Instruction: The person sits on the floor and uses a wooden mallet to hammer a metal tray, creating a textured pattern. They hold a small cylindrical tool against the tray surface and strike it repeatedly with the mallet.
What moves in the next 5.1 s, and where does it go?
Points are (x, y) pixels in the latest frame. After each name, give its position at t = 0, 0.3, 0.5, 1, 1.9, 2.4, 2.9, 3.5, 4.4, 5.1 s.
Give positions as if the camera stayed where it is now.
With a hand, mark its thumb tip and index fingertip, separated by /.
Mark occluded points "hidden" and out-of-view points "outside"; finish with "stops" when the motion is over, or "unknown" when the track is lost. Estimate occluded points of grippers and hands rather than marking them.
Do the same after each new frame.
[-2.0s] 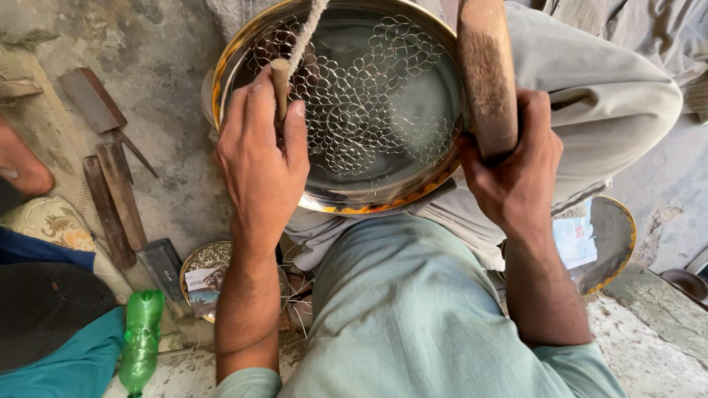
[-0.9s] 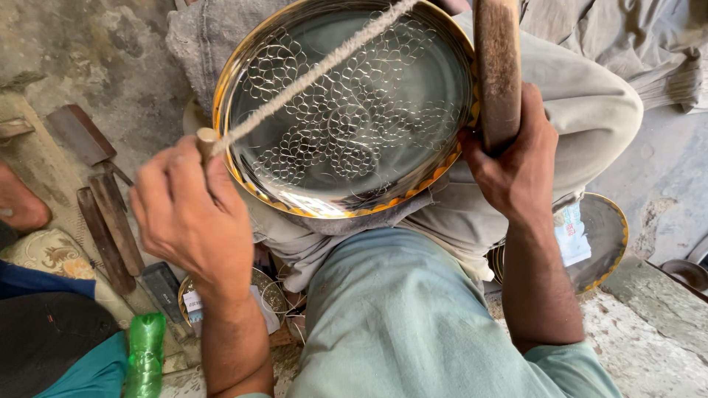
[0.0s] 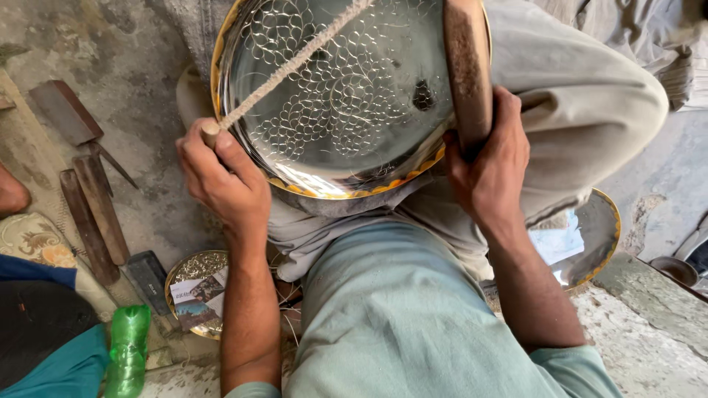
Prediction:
round metal tray with yellow rim and scale pattern: (350, 80) (350, 93) (352, 95) (352, 78) stops
flat wooden mallet: (468, 72) (448, 98) (448, 103) (456, 90) (497, 175) (513, 216) (460, 175) (450, 153) (466, 219) (460, 178)
small cylindrical punch tool: (212, 140) (215, 137) (223, 143) (227, 155) (380, 140) (403, 164) (374, 144) (327, 153) (399, 178) (363, 147)
left hand: (219, 134)/(210, 123) (230, 131)/(211, 125) (237, 131)/(215, 127) (247, 146)/(209, 129) (376, 158)/(387, 126) (375, 160)/(405, 152) (362, 154)/(384, 135) (348, 153)/(335, 136) (375, 171)/(400, 168) (362, 161)/(374, 137)
right hand: (451, 134)/(489, 88) (443, 154)/(479, 120) (437, 159)/(480, 119) (436, 148)/(477, 103) (466, 225)/(490, 199) (465, 233)/(506, 215) (484, 197)/(483, 171) (489, 176)/(476, 128) (462, 236)/(481, 205) (484, 192)/(483, 167)

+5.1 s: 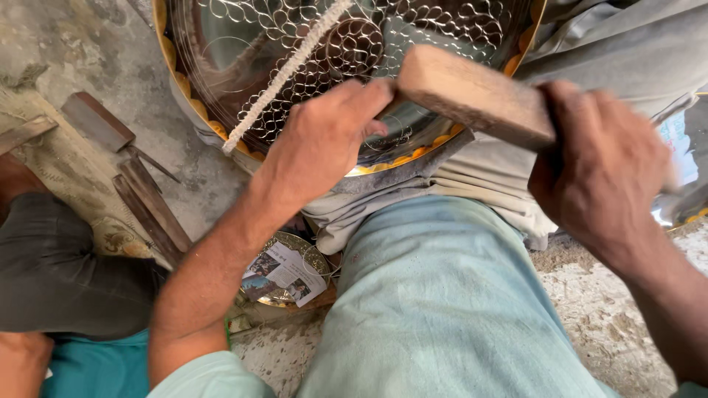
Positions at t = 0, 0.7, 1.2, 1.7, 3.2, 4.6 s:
flat wooden mallet: (520, 116) (490, 90) (524, 86) (506, 177) (559, 68) (570, 99)
small cylindrical punch tool: (383, 102) (337, 133) (359, 99) (429, 139) (362, 103) (343, 93)
left hand: (384, 119)/(394, 85) (363, 117)/(342, 98) (386, 119)/(375, 78) (405, 130)/(433, 126) (378, 106)/(360, 77) (361, 110)/(339, 92)
right hand: (556, 130)/(554, 95) (546, 120)/(521, 38) (589, 109)/(575, 53) (524, 202)/(548, 163) (574, 84)/(561, 12) (575, 104)/(545, 53)

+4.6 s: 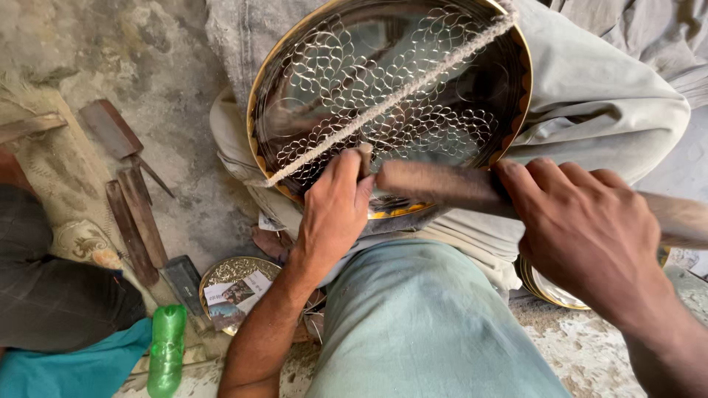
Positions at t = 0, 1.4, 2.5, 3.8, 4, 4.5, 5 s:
round metal tray with yellow rim and scale pattern: (389, 104) (389, 104) (389, 104) (389, 104) (389, 104) (385, 111) (372, 122)
flat wooden mallet: (531, 197) (519, 206) (495, 180) (519, 192) (527, 211) (549, 125) (544, 56)
small cylindrical punch tool: (364, 161) (422, 175) hidden (375, 175) (408, 169) (228, 191) (229, 199)
left hand: (376, 176)/(362, 161) (407, 189)/(422, 167) (374, 185)/(363, 174) (387, 184)/(375, 166) (396, 180)/(399, 167) (260, 200)/(246, 189) (260, 200)/(245, 189)
right hand: (535, 201)/(516, 162) (524, 244)/(546, 200) (485, 176)/(459, 135) (532, 205)/(513, 154) (540, 235)/(530, 186) (499, 186)/(529, 134) (493, 148)/(534, 87)

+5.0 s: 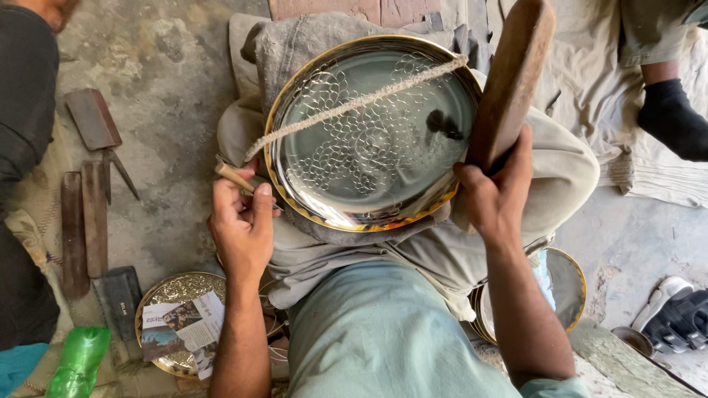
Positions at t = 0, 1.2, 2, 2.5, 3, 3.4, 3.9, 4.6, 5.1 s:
round metal tray with yellow rim and scale pattern: (376, 133) (363, 125) stops
flat wooden mallet: (503, 105) (463, 161) (469, 164) (497, 220) (462, 242) (508, 222) (485, 176) (419, 190) (370, 168)
small cylindrical punch tool: (236, 179) (332, 193) (355, 183) (410, 196) (417, 197) (404, 186) (386, 181) hidden hidden
left hand: (265, 185)/(252, 174) (358, 191)/(344, 192) (374, 187)/(362, 180) (391, 201)/(404, 192) (401, 199)/(412, 191) (388, 203)/(401, 178) (374, 193)/(384, 175) (354, 210)/(347, 200) (354, 209)/(347, 209)
right hand: (465, 167)/(495, 126) (493, 185)/(491, 142) (476, 160)/(453, 116) (483, 253)/(500, 213) (467, 273)/(486, 237) (486, 255)/(522, 213) (482, 215)/(482, 167) (430, 181)/(393, 146) (411, 170)/(390, 122)

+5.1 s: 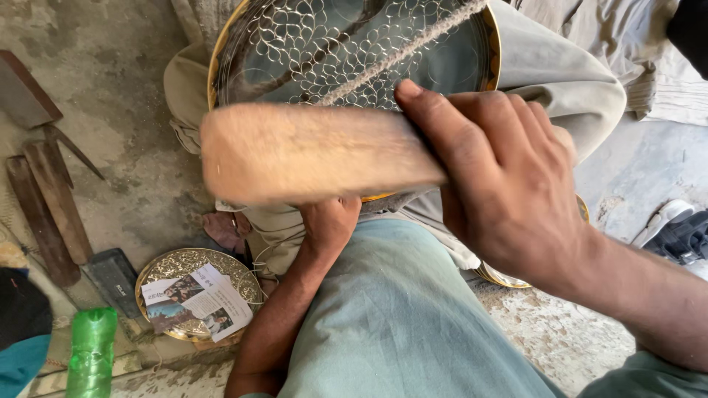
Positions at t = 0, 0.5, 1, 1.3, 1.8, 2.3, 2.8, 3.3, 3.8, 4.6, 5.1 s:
flat wooden mallet: (371, 153) (491, 126) (489, 203) (497, 203) (492, 187) (499, 165) (447, 141) (498, 155) (505, 159) (448, 134) (452, 148)
small cylindrical punch tool: hidden (367, 144) (414, 168) (418, 152) (412, 157) (384, 133) (329, 177) (364, 161) (403, 143) (344, 151) (328, 175)
left hand: (351, 174)/(343, 176) (382, 157)/(373, 138) (392, 168)/(413, 161) (404, 167)/(413, 152) (388, 161)/(409, 149) (379, 150)/(377, 132) (344, 163)/(330, 163) (354, 162)/(342, 154) (388, 160)/(393, 139) (361, 157)/(348, 146) (340, 164)/(329, 154)
right hand: (425, 150)/(395, 90) (518, 144)/(513, 84) (501, 216)/(520, 180) (487, 230)/(513, 193) (501, 208)/(522, 170) (514, 203)/(525, 159) (455, 135)/(420, 102) (469, 132)/(422, 90) (514, 187)/(530, 140) (483, 136)/(466, 95) (427, 124)/(401, 79)

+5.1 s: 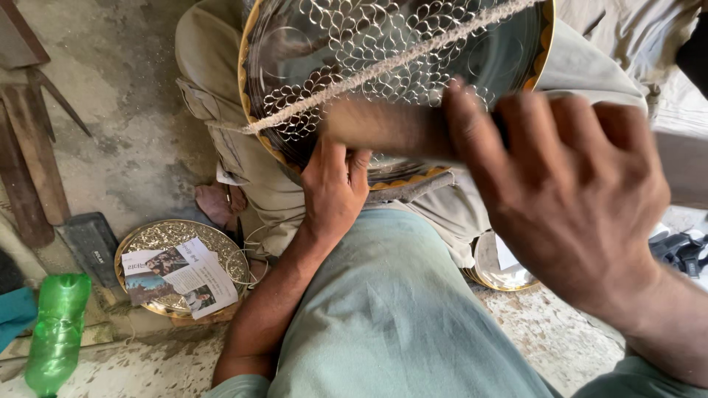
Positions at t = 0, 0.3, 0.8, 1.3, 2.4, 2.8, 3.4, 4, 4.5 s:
flat wooden mallet: (509, 142) (514, 174) (581, 203) (519, 151) (546, 168) (541, 105) (512, 190) (525, 189) (512, 171)
small cylindrical punch tool: (348, 158) (355, 139) (430, 143) (387, 130) (359, 123) (366, 128) (428, 149) (403, 126) (409, 136)
left hand: (363, 148)/(352, 136) (373, 136)/(358, 127) (400, 140)/(432, 129) (380, 140)/(396, 118) (381, 131)/(367, 107) (387, 140)/(373, 119) (398, 144)/(433, 136) (402, 146)/(410, 114) (385, 138)/(415, 125)
right hand: (483, 113)/(468, 60) (529, 169)/(537, 135) (512, 215)/(569, 194) (525, 145)/(531, 113) (529, 196)/(562, 158) (517, 150)/(565, 104) (501, 215)/(526, 178) (506, 217)/(533, 188) (526, 183)/(549, 156)

